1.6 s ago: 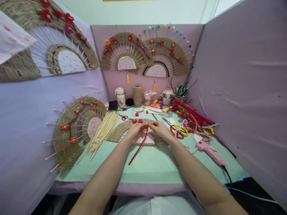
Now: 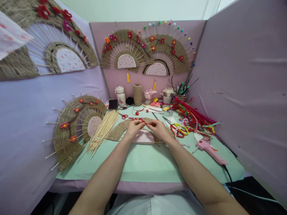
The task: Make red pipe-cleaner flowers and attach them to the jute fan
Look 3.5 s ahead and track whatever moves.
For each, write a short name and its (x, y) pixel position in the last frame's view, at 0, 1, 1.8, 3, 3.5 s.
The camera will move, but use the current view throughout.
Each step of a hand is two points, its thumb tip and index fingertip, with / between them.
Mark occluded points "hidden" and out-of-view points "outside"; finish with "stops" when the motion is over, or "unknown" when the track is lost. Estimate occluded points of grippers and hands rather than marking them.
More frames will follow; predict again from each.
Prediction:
red pipe cleaner: (144, 123) (152, 133) (145, 130) (146, 126) (146, 126)

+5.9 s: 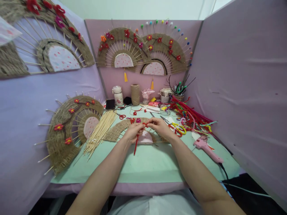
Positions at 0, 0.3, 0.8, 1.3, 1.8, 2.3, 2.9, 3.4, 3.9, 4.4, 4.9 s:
red pipe cleaner: (138, 136) (139, 135) (144, 125) (145, 125) (138, 135) (137, 136) (142, 128) (144, 126) (141, 133) (146, 130) (144, 124)
left hand: (146, 125)/(144, 128) (147, 126)/(145, 127) (145, 126)/(144, 126) (146, 126)/(145, 127) (144, 126)/(144, 128) (146, 124)/(144, 127) (145, 124)/(144, 125) (145, 127)/(145, 128) (144, 124)/(144, 125) (141, 121)/(138, 121) (144, 123)/(141, 123)

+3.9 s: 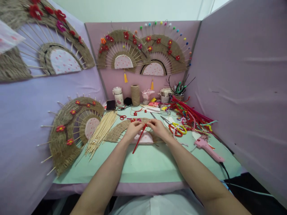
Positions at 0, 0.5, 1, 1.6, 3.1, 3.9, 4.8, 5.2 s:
red pipe cleaner: (142, 133) (146, 130) (144, 124) (147, 120) (154, 123) (151, 121) (151, 121) (155, 122)
left hand: (144, 124)/(144, 125) (142, 121)/(139, 121) (144, 123)/(142, 123) (144, 122)/(142, 121) (146, 124)/(144, 124) (145, 123)/(142, 123) (145, 122)/(144, 123) (147, 124)/(145, 123)

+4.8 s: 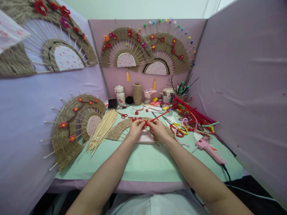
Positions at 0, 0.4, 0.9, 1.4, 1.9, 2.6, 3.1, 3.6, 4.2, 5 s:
red pipe cleaner: (152, 120) (157, 122) (151, 124) (152, 128) (152, 131) (148, 134) (146, 133) (143, 133) stops
left hand: (147, 121)/(145, 122) (149, 123)/(147, 122) (144, 121)/(141, 117) (146, 123)/(142, 120) (147, 123)/(145, 121) (148, 126)/(148, 125) (149, 125)/(148, 123) (147, 123)/(146, 123) (149, 127)/(147, 122) (146, 125)/(145, 124)
right hand: (148, 122)/(148, 124) (150, 121)/(149, 122) (166, 112)/(165, 110) (167, 110)/(161, 114) (162, 113)/(160, 116) (149, 124)/(149, 127) (149, 123)/(150, 126) (148, 122)/(149, 124) (148, 124)/(147, 123) (148, 124)/(148, 126)

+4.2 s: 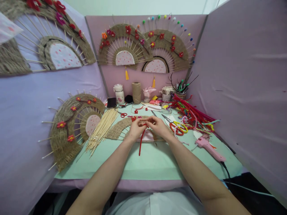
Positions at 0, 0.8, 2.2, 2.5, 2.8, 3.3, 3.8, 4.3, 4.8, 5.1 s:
red pipe cleaner: (143, 134) (142, 132) (144, 122) (151, 128) (153, 132) (152, 128) (152, 130) (146, 130) (146, 125) (148, 127)
right hand: (148, 123)/(146, 122) (147, 123)/(147, 125) (147, 121)/(146, 122) (147, 121)/(147, 123) (147, 123)/(149, 124) (148, 124)/(149, 127) (148, 124)/(148, 127) (147, 121)/(148, 122) (147, 120)/(149, 120) (149, 119)/(149, 120)

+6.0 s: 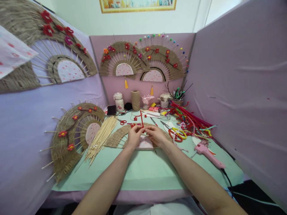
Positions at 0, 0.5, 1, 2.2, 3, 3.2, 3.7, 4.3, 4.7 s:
red pipe cleaner: (142, 123) (142, 124) (141, 126) (141, 125) (144, 126) (145, 125) (147, 125) (150, 125) (150, 125)

